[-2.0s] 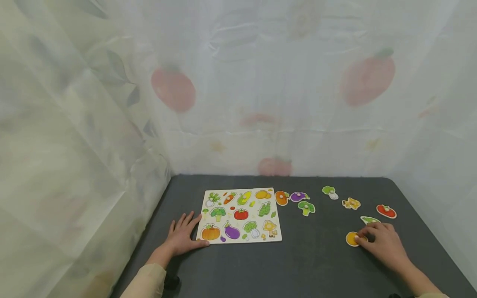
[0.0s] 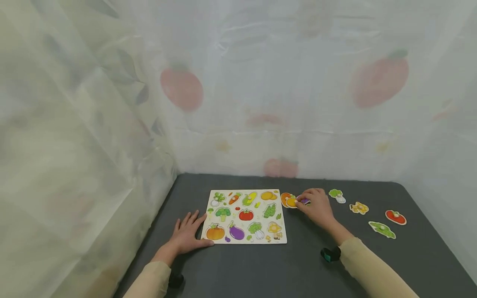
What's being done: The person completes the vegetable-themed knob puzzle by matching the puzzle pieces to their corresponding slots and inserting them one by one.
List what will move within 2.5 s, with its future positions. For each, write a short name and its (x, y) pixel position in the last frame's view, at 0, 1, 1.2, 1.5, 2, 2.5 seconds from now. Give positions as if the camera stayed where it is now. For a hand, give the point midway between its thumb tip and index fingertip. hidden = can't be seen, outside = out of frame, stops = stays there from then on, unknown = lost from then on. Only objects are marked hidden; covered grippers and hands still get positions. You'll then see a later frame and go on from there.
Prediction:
yellow-orange potato puzzle piece: (294, 202) (269, 197) stops
right hand: (293, 204) (266, 198) stops

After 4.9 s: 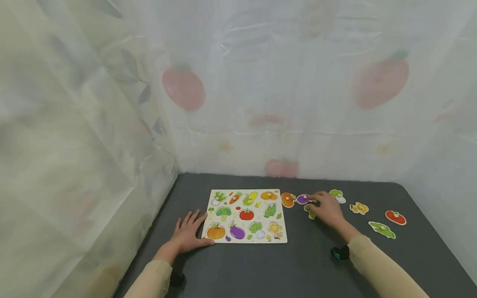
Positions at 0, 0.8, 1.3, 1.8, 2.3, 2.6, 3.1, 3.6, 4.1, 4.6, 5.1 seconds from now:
green broccoli puzzle piece: (311, 211) (311, 211) (311, 211) (311, 211) (311, 210) (311, 211) (311, 211) (311, 210) (312, 210) (294, 201) (251, 204)
right hand: (303, 203) (309, 210) (309, 211) (310, 211) (309, 211) (310, 211) (310, 211) (310, 211) (310, 211) (291, 201) (247, 206)

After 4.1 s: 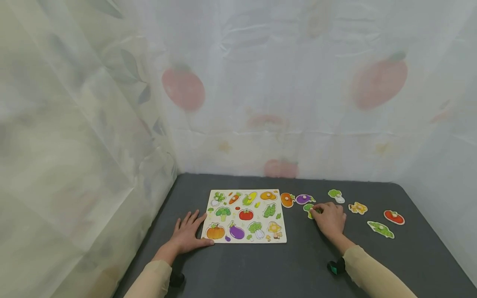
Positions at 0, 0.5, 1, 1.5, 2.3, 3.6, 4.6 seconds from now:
green broccoli puzzle piece: (311, 210) (294, 201) (251, 204) (233, 211) (226, 214) (222, 214) (222, 213)
right hand: (309, 211) (291, 201) (246, 206) (229, 211) (221, 215) (217, 213) (218, 213)

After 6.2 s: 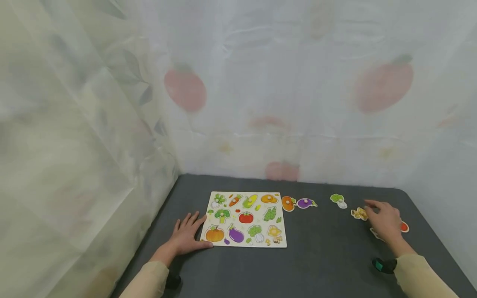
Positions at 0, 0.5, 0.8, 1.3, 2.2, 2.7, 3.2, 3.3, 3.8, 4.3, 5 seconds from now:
red tomato puzzle piece: (402, 226) (402, 226) (402, 226) (398, 224) (397, 224) (396, 224) (396, 224) (394, 222) (347, 206) (292, 205) (260, 213)
right hand: (363, 206) (391, 212) (398, 220) (401, 224) (401, 227) (401, 226) (401, 225) (399, 223) (345, 206) (290, 205) (256, 213)

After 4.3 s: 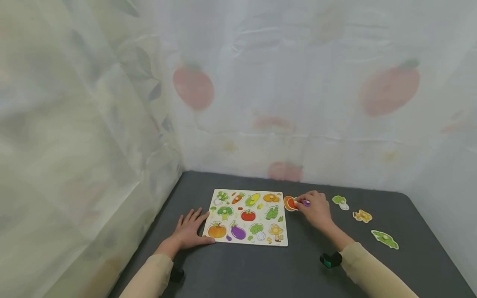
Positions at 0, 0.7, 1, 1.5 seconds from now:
red tomato puzzle piece: (294, 204) (263, 210) (257, 212) (249, 215)
right hand: (292, 204) (258, 211) (252, 212) (245, 214)

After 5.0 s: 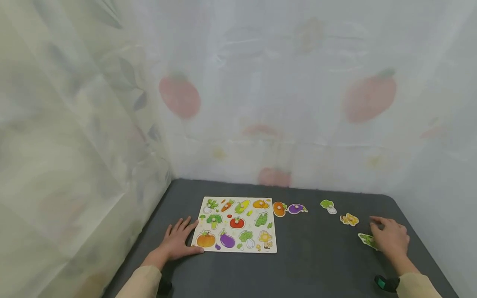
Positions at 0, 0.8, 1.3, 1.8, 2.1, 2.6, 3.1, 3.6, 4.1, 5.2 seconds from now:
green pea pod puzzle piece: (370, 242) (370, 241) (369, 242) (368, 243) (367, 242) (353, 235) (293, 220) (266, 218) (261, 220) (260, 220)
right hand: (370, 223) (366, 238) (366, 240) (365, 241) (364, 242) (352, 236) (291, 221) (264, 218) (258, 220) (257, 220)

